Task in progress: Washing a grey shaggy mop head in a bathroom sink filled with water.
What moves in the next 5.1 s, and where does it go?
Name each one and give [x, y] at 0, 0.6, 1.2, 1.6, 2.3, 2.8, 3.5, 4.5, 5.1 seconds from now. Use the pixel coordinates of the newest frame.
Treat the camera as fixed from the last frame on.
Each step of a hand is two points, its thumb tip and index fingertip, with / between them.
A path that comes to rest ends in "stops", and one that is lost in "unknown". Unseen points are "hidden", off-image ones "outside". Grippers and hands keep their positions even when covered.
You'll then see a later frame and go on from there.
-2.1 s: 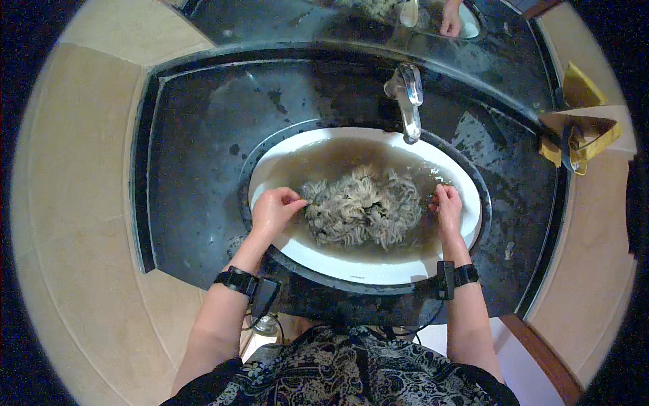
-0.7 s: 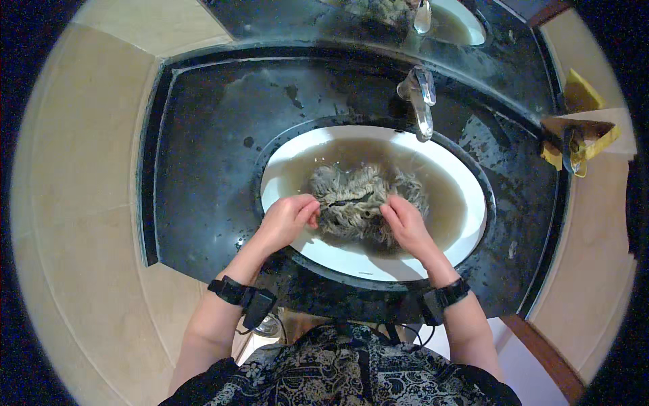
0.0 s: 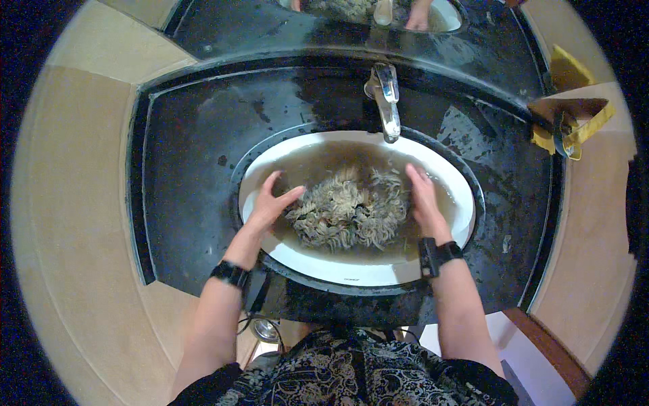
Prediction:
grey shaggy mop head: [348, 210] [351, 221] [350, 212] [370, 214] [363, 216] [362, 222] [354, 226] [346, 215] [339, 221]
left hand: [298, 196]/[282, 181] [333, 261]/[337, 209] [350, 215]/[342, 194] [340, 236]/[345, 199] [347, 205]/[356, 208] [354, 234]/[350, 230] [329, 220]/[323, 211] [316, 256]/[328, 245] [324, 245]/[320, 203]
right hand: [402, 168]/[402, 167] [339, 245]/[350, 225] [363, 178]/[365, 172] [396, 196]/[389, 196] [352, 193]/[362, 198] [369, 213]/[375, 205] [390, 210]/[391, 192] [394, 225]/[388, 214] [370, 214]/[382, 188]

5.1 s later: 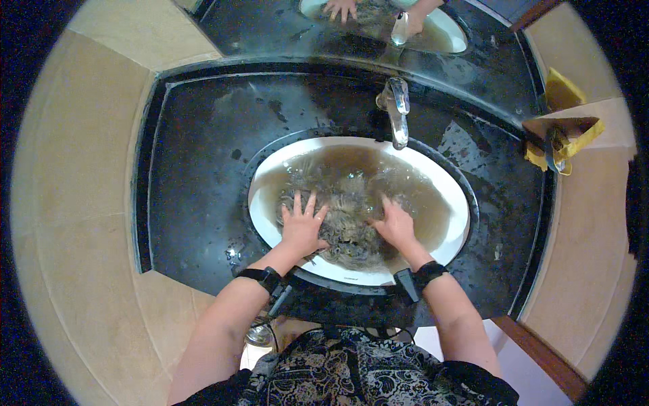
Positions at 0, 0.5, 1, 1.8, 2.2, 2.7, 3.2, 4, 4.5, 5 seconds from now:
grey shaggy mop head: [343, 223] [330, 207] [336, 205] [350, 208] [351, 210] [350, 203] [346, 208] [360, 204] [355, 203] [355, 208]
left hand: [326, 245]/[325, 204] [337, 212]/[348, 172] [332, 172]/[337, 178] [345, 189]/[332, 183] [352, 226]/[363, 200] [346, 220]/[333, 202] [328, 209]/[344, 214] [348, 231]/[338, 187] [339, 212]/[341, 200] [332, 201]/[344, 203]
right hand: [373, 219]/[385, 195] [356, 223]/[359, 204] [328, 209]/[339, 197] [389, 183]/[396, 176] [395, 206]/[416, 188] [392, 204]/[411, 192] [319, 238]/[327, 215] [381, 206]/[400, 179] [382, 204]/[388, 196] [366, 219]/[368, 221]

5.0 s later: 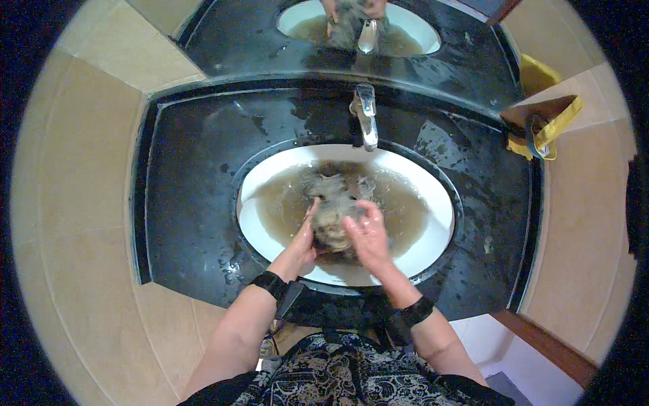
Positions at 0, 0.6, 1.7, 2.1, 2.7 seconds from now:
grey shaggy mop head: [336, 213] [334, 219] [343, 243] [337, 242] [343, 241]
left hand: [314, 209]/[327, 211] [323, 218]/[322, 206] [343, 249]/[342, 217] [348, 231]/[336, 211] [345, 258]/[340, 207]
right hand: [344, 222]/[348, 225] [362, 215]/[358, 207] [337, 249]/[346, 231] [340, 196]/[343, 202] [334, 224]/[340, 220]

